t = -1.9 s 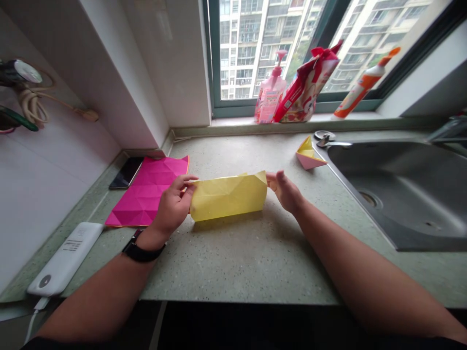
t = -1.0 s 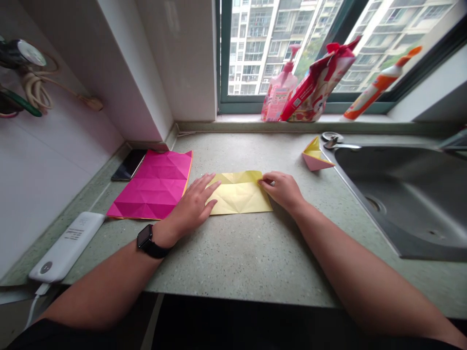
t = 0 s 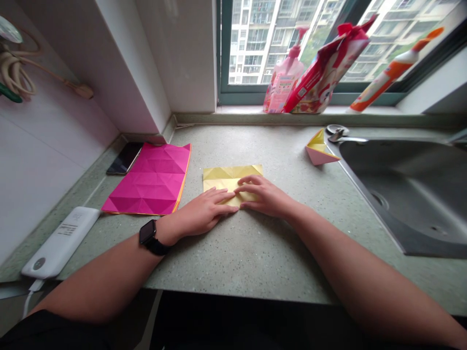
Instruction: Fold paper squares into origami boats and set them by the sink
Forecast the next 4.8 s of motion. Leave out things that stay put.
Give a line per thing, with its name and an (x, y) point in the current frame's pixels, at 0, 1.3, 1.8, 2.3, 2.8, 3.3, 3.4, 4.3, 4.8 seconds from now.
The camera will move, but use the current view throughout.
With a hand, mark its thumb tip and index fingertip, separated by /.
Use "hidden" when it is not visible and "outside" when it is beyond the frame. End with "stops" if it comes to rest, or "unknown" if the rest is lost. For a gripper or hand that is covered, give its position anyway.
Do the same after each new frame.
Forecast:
left hand: (227, 214)/(242, 214) (230, 228)/(244, 212) (228, 226)/(239, 216) (209, 217)/(208, 220) (210, 210)/(207, 216) (222, 221)/(234, 215) (222, 217)/(232, 213) (235, 213)/(230, 217) (238, 218)/(235, 208)
right hand: (239, 205)/(233, 196) (238, 207)/(233, 195) (258, 209)/(249, 177) (265, 207)/(256, 175) (270, 195)/(265, 169) (259, 175)/(255, 161) (259, 175)/(256, 161) (255, 177)/(252, 172) (257, 179)/(251, 173)

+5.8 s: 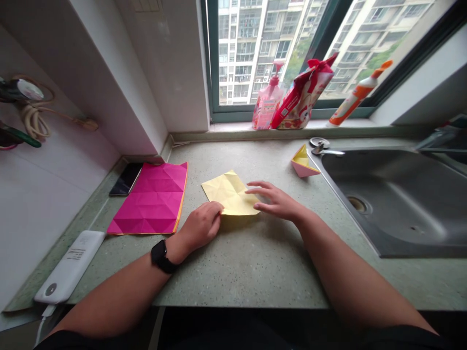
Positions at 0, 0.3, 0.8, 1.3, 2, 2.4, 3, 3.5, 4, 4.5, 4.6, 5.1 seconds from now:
yellow creased paper sheet: (230, 194) (228, 198) (229, 203) stops
left hand: (218, 216)/(224, 215) (214, 218)/(221, 212) (212, 221)/(218, 220) (215, 218)/(213, 211) (217, 224)/(229, 220) (218, 228)/(230, 221) (226, 236)/(232, 222) (237, 239)/(241, 219) (252, 233)/(253, 214) (246, 232)/(247, 217) (239, 232)/(242, 219) (214, 229)/(214, 231)
right hand: (251, 209)/(244, 197) (250, 217)/(238, 210) (251, 214)/(241, 217) (248, 211)/(254, 215) (246, 206)/(243, 199) (245, 205)/(244, 190) (240, 203)/(239, 195) (244, 197)/(238, 192) (245, 196)/(241, 190) stops

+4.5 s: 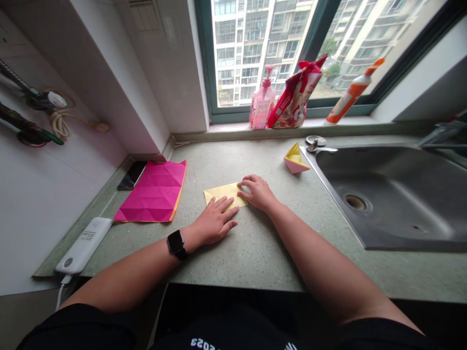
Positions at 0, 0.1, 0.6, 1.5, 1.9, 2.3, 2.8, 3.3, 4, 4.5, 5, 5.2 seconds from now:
yellow creased paper sheet: (226, 195) (226, 196) (226, 197) (226, 197) (227, 196) (226, 196) (225, 196) (224, 196) (207, 190) (218, 189) stops
left hand: (237, 223)/(239, 210) (230, 223)/(234, 212) (206, 218)/(207, 222) (216, 212)/(217, 194) (214, 212)/(214, 190) (214, 212)/(214, 191) (212, 206)/(213, 185) (211, 199)/(209, 189) (210, 203)/(212, 204) (217, 211)/(219, 201) (216, 211)/(219, 205) (217, 214)/(219, 211)
right hand: (238, 192)/(237, 187) (238, 193)/(237, 187) (239, 193)/(237, 188) (240, 206)/(238, 185) (245, 204)/(241, 184) (242, 204)/(238, 182) (236, 205)/(233, 182) (235, 204)/(233, 178) (228, 199)/(225, 175) (237, 195)/(229, 196) (237, 204)/(229, 207) (237, 203)/(231, 205)

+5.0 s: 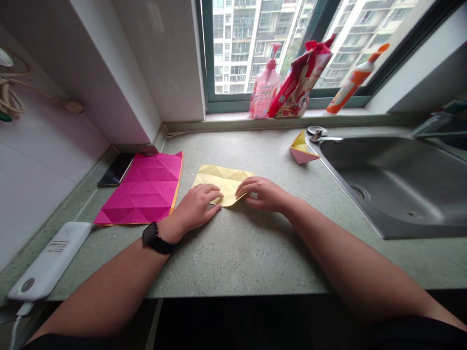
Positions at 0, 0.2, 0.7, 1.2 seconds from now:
left hand: (220, 207)/(224, 201) (222, 210)/(224, 206) (227, 214)/(234, 207) (232, 220)/(240, 208)
right hand: (244, 198)/(235, 202) (244, 197)/(237, 199) (245, 187)/(237, 180) (244, 183)/(238, 178)

